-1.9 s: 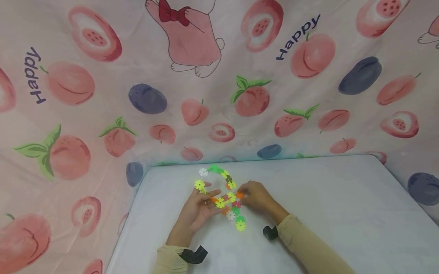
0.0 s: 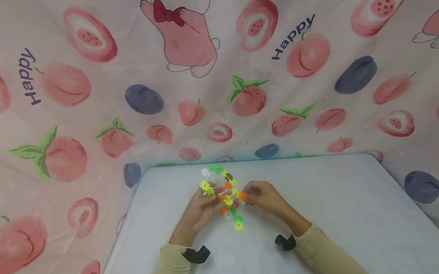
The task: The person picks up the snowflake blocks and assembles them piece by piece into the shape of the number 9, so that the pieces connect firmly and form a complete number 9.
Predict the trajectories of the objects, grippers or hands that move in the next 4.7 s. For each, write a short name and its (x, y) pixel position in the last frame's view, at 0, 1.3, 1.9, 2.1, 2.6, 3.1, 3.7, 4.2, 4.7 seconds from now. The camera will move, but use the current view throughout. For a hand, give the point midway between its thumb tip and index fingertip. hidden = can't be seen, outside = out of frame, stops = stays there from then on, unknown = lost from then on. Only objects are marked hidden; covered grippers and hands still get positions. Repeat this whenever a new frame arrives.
multicolored snowflake block assembly: (219, 185) (213, 182) (214, 182) (215, 182) (215, 183) (214, 182) (213, 189) (211, 194) (205, 191)
orange snowflake block: (242, 196) (232, 194) (233, 194) (233, 194) (233, 193) (234, 190) (235, 190) (233, 189) (227, 188)
left hand: (217, 189) (226, 194) (226, 193) (228, 193) (228, 195) (224, 187) (222, 189) stops
right hand: (243, 197) (234, 197) (231, 194) (232, 195) stops

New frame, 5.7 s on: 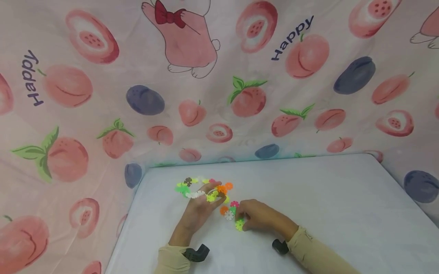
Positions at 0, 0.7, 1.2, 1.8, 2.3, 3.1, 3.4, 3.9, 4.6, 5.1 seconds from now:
yellow snowflake block: (239, 225) (238, 206) (238, 193) (236, 191) (235, 192) (233, 193) (232, 195) (228, 194) (224, 193) (224, 195)
right hand: (240, 224) (240, 206) (241, 195) (239, 194) (239, 196) (237, 198) (236, 199) (238, 199) (239, 217) (242, 219)

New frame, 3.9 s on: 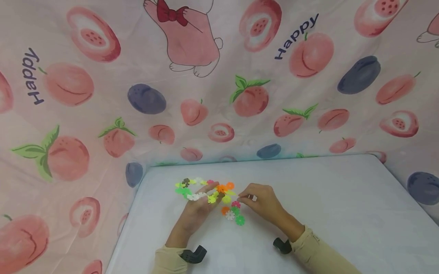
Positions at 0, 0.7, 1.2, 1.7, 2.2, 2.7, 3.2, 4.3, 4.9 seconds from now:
green snowflake block: (240, 220) (240, 221) (241, 218) (242, 214) (237, 200) (235, 195) (235, 194) (232, 197) (229, 196)
right hand: (239, 199) (241, 217) (244, 219) (243, 213) (239, 199) (238, 197) (238, 195) (237, 203) (238, 203)

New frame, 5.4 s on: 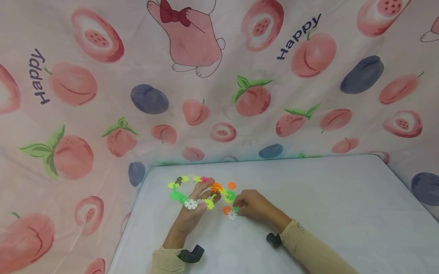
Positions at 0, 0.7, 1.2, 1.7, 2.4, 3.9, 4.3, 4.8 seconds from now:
green snowflake block: (237, 210) (240, 208) (238, 204) (236, 197) (236, 196) (235, 195) (232, 197) (230, 201)
right hand: (237, 209) (242, 206) (239, 201) (236, 195) (238, 194) (237, 194) (238, 201) (239, 207)

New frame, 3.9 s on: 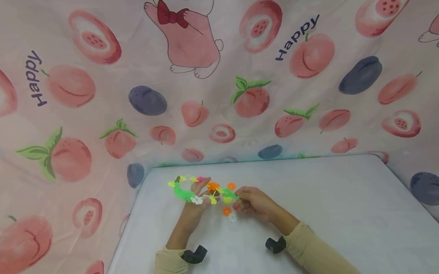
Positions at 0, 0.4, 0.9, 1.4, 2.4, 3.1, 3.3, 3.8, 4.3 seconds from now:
multicolored snowflake block assembly: (200, 190) (198, 188) (197, 188) (198, 189) (196, 186) (194, 186) stops
yellow snowflake block: (221, 190) (219, 191) (217, 194) (218, 195) (217, 196) (215, 193) (212, 189) stops
green snowflake block: (228, 193) (226, 194) (223, 197) (224, 198) (221, 202) (221, 198) (218, 194) stops
green snowflake block: (234, 196) (232, 199) (229, 203) (230, 203) (227, 207) (226, 203) (225, 199) stops
left hand: (214, 187) (213, 185) (211, 186) (214, 190) (210, 184) (213, 184) (206, 184) (207, 186) (212, 186)
right hand: (236, 195) (238, 202) (239, 208) (239, 207) (235, 207) (234, 203) stops

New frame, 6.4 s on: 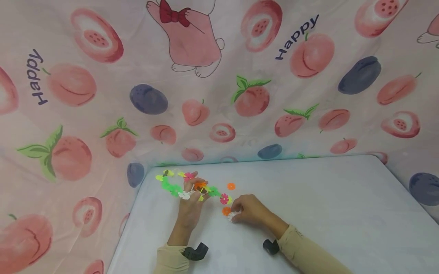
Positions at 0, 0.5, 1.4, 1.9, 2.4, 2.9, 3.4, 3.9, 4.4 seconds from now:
white snowflake block: (233, 217) (233, 216) (234, 204) (232, 202) (233, 200) (233, 199) (235, 198) (232, 199) (231, 200)
left hand: (205, 186) (203, 185) (208, 185) (210, 187) (213, 188) (211, 188) (210, 188) (203, 184) (200, 184)
right hand: (233, 216) (235, 216) (237, 206) (235, 204) (235, 204) (234, 202) (236, 200) (232, 200) (231, 201)

